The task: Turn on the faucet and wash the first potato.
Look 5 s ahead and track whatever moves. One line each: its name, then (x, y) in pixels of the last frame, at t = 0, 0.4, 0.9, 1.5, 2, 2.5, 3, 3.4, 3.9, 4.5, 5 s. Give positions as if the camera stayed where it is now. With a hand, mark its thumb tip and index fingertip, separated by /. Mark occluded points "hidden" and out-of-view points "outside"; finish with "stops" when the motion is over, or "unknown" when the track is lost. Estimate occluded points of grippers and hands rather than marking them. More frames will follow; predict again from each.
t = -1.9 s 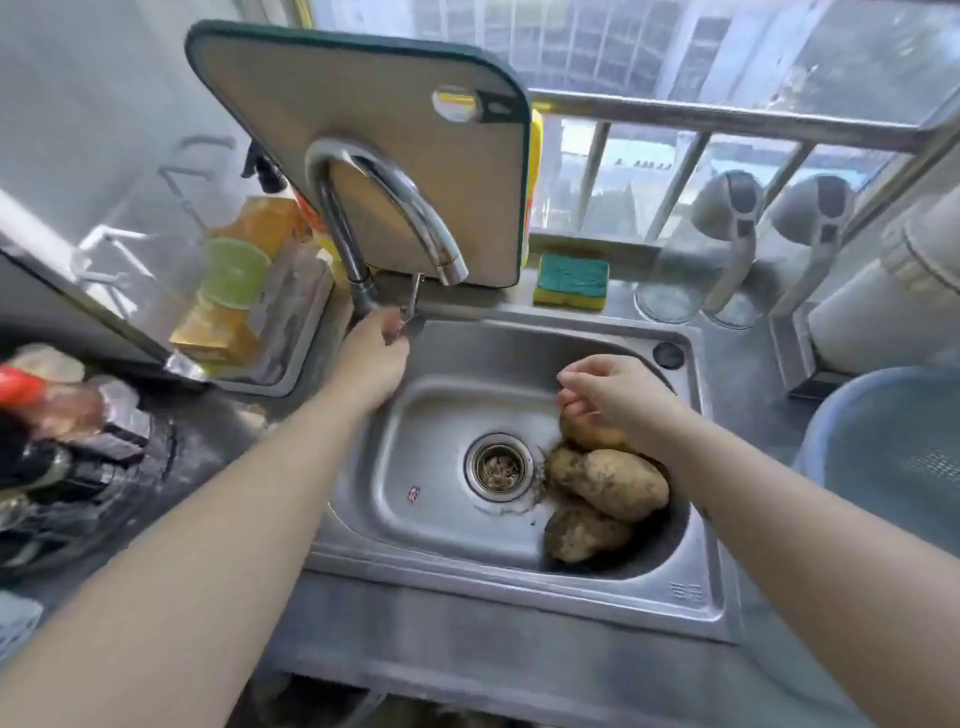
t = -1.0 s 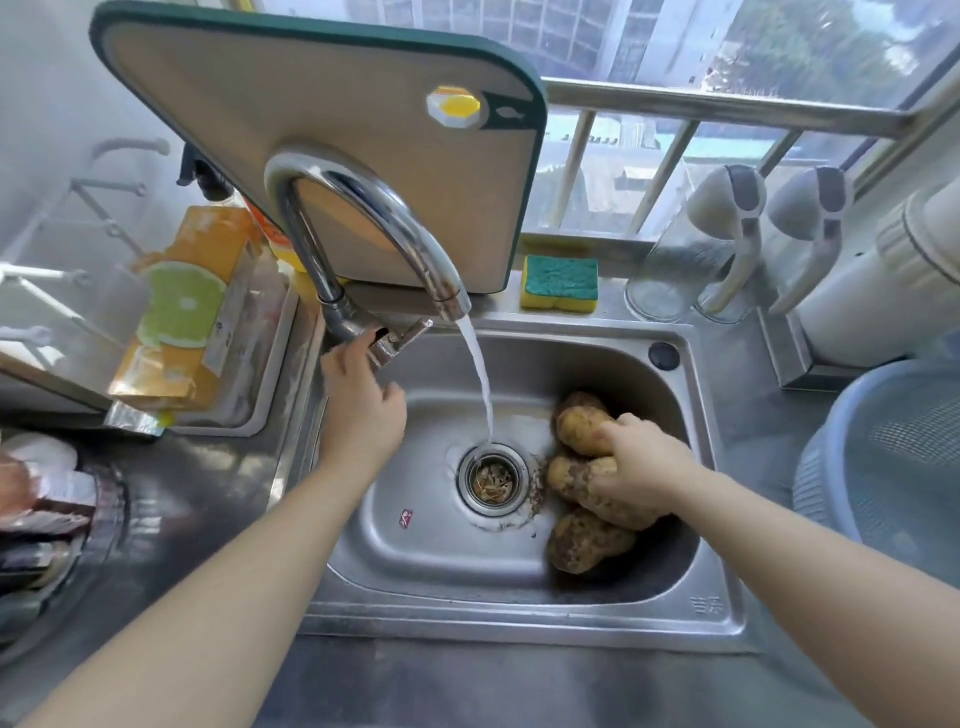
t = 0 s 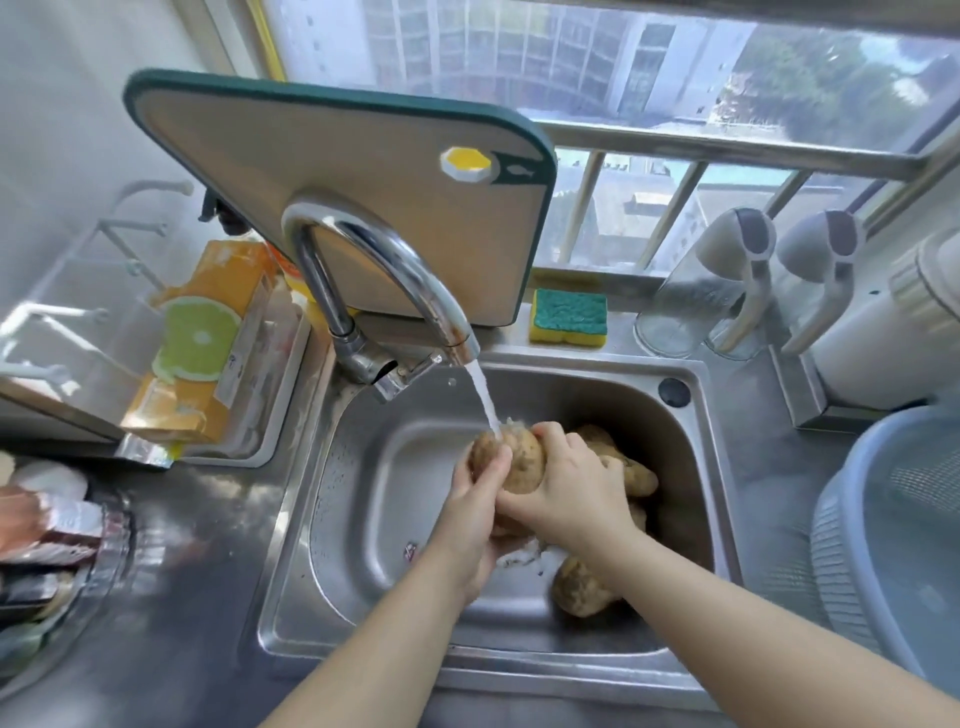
large yellow-brown potato: (510, 468) (486, 494) (475, 468) (475, 470) (479, 470) (488, 479) (497, 466) (481, 473) (480, 470) (488, 465) (475, 472)
left hand: (507, 446)/(506, 439) (458, 433)/(478, 437) (464, 409)/(468, 421) (433, 431)/(479, 445) (434, 444)/(459, 451) (459, 447)/(467, 442) (461, 437)/(483, 443) (469, 436)/(463, 434) (464, 442)/(455, 429) (449, 433)/(467, 423) (482, 445)/(449, 426)
right hand: (484, 476)/(523, 434) (469, 430)/(468, 444) (475, 432)/(478, 413) (471, 445)/(467, 449) (453, 494)/(477, 438) (491, 438)/(483, 439) (473, 470)/(502, 425) (485, 446)/(488, 426) (476, 433)/(484, 431) (457, 465)/(489, 431) (498, 437)/(477, 444)

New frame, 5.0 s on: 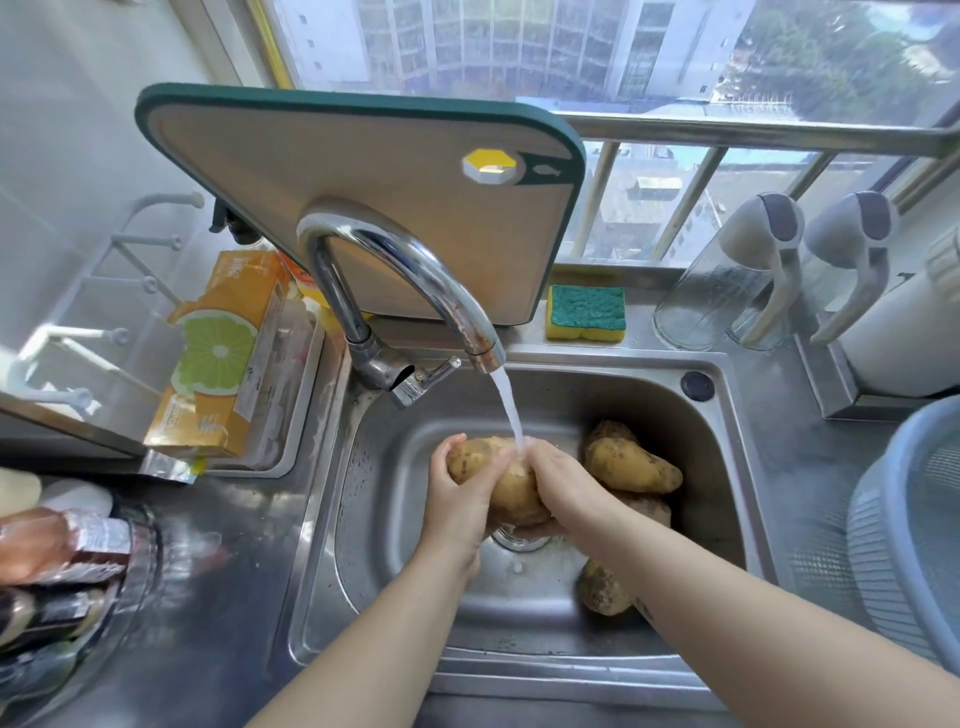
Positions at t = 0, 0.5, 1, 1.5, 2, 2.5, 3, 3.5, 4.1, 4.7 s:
large yellow-brown potato: (502, 479) (519, 480) (519, 481) (516, 460) (514, 467) (492, 453) (490, 462) (491, 461) (497, 456) (497, 455)
left hand: (506, 449)/(471, 430) (474, 435)/(487, 421) (491, 425)/(498, 431) (523, 443)/(480, 401) (471, 426)/(479, 412) (477, 419)/(462, 410) (496, 430)/(475, 406) (488, 430)/(472, 406) (454, 425)/(470, 427) (464, 421)/(463, 405)
right hand: (522, 441)/(501, 447) (515, 434)/(514, 438) (510, 446)/(518, 428) (535, 413)/(506, 443) (496, 437)/(522, 414) (482, 447)/(508, 413) (505, 422)/(501, 413) (516, 419)/(510, 426) (510, 408)/(490, 410) (519, 406)/(502, 411)

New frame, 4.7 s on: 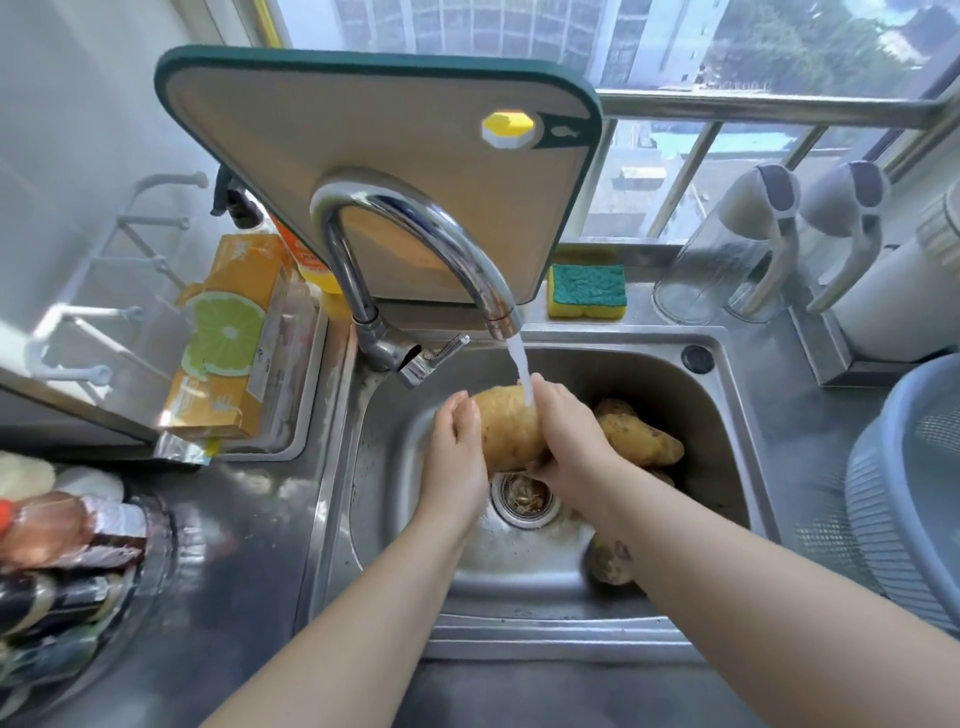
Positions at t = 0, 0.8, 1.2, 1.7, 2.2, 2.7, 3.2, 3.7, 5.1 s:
large yellow-brown potato: (509, 428) (503, 417) (497, 415) (498, 421) (491, 422) (503, 418) (512, 418) (544, 418) (543, 437)
left hand: (475, 395)/(472, 381) (495, 399)/(486, 401) (473, 388)/(478, 395) (464, 391)/(479, 405) (467, 397)/(473, 398) (496, 393)/(481, 384) (528, 426)/(452, 350) (535, 425)/(513, 351) (518, 405)/(544, 393)
right hand: (528, 380)/(511, 385) (533, 358)/(509, 361) (497, 387)/(512, 358) (488, 417)/(500, 365) (496, 421)/(496, 373) (518, 395)/(510, 366) (526, 434)/(515, 375) (513, 403)/(510, 400) (530, 394)/(527, 399)

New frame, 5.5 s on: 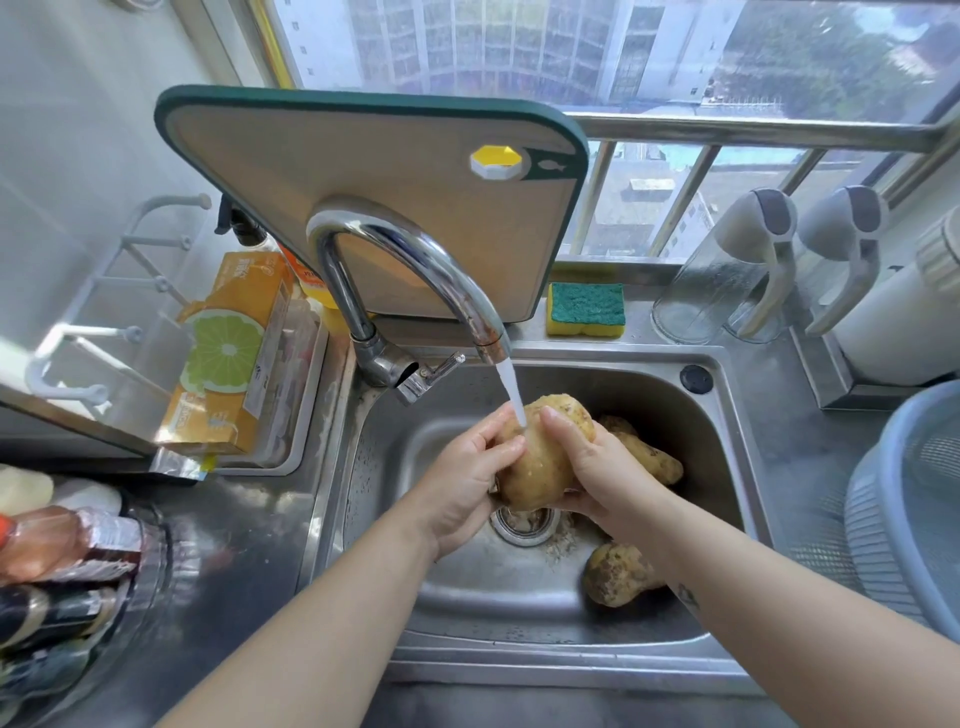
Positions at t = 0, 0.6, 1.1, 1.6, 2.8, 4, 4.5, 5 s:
large yellow-brown potato: (543, 450) (537, 450) (537, 449) (534, 447) (534, 452) (523, 449) (519, 444) (502, 454)
left hand: (526, 434)/(534, 401) (523, 422)/(523, 402) (520, 429)/(528, 400) (526, 428)/(530, 397) (519, 418)/(522, 399) (492, 405)/(504, 405) (497, 398)/(501, 401) (491, 413)/(497, 421)
right hand: (535, 406)/(524, 412) (527, 412)/(529, 407) (527, 410)/(526, 409) (525, 410)/(525, 406) (526, 414)/(530, 410) (513, 414)/(522, 391) (502, 421)/(517, 390) (504, 428)/(505, 394)

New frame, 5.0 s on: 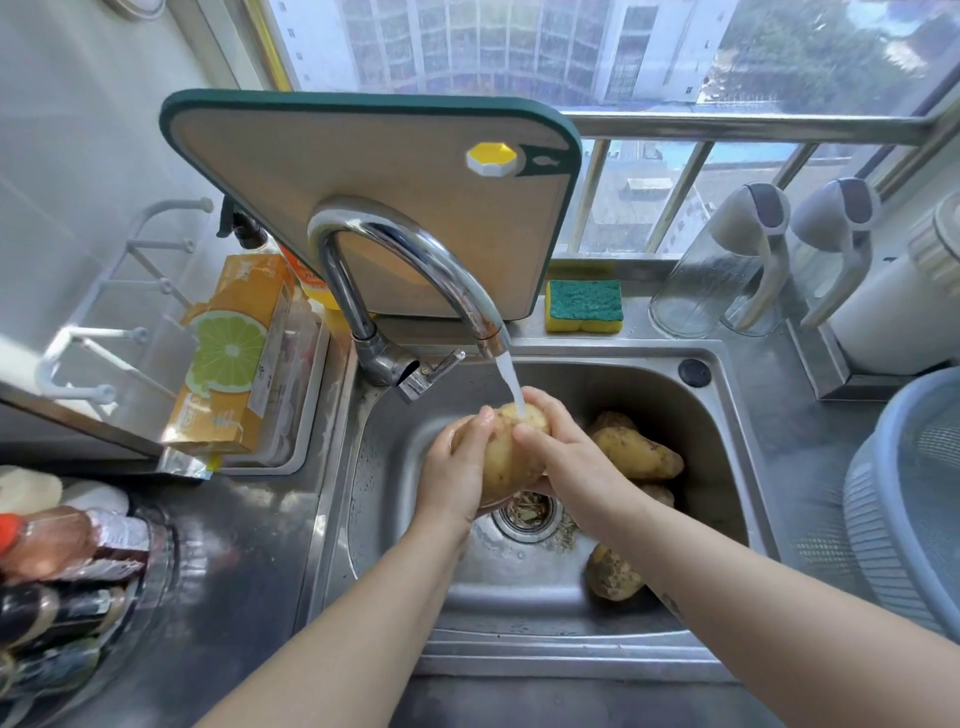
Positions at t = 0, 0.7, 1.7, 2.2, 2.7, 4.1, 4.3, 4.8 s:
large yellow-brown potato: (504, 449) (520, 440) (533, 446) (536, 435) (538, 432) (547, 440) (542, 441) (537, 448)
left hand: (492, 408)/(498, 416) (477, 403)/(496, 392) (529, 432)/(512, 393) (525, 428)/(523, 385) (533, 411)/(527, 384) (519, 418)/(518, 397) (519, 405)/(520, 393) (525, 432)/(520, 399)
right hand: (505, 422)/(506, 390) (491, 431)/(514, 386) (552, 391)/(543, 400) (545, 380)/(533, 395) (548, 374)/(547, 388) (554, 384)/(538, 406) (545, 399)/(543, 400) (537, 416)/(518, 432)

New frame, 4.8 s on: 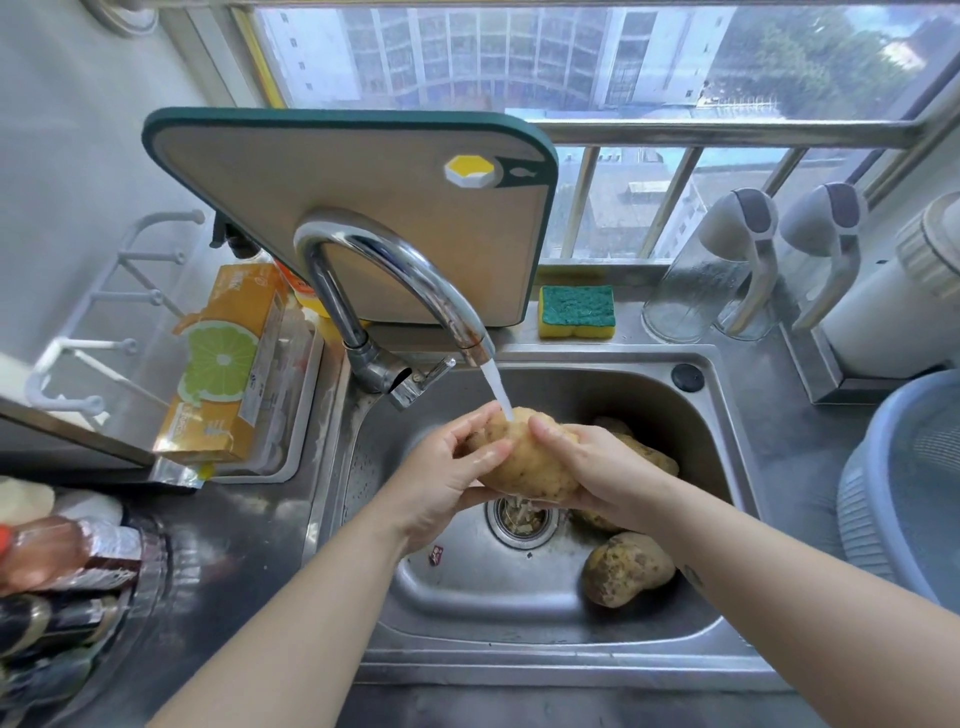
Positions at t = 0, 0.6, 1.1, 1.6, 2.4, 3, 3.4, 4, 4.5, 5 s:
large yellow-brown potato: (525, 455) (520, 450) (523, 449) (520, 445) (525, 433) (542, 452) (537, 451) (534, 444) (540, 464) (540, 451)
left hand: (512, 439)/(509, 406) (513, 420)/(504, 383) (510, 419)/(481, 378) (491, 404)/(480, 384) (507, 394)/(479, 372) (505, 408)/(506, 384) (505, 407)/(518, 390) (508, 406)/(520, 391) (494, 422)/(519, 409) (507, 429)/(518, 411)
right hand: (524, 423)/(508, 439) (532, 399)/(514, 439) (533, 405)/(509, 440) (526, 408)/(508, 429) (518, 408)/(525, 401) (514, 510)/(523, 419) (512, 510)/(525, 413) (503, 498)/(521, 402) (524, 508)/(532, 433) (550, 415)/(534, 429)

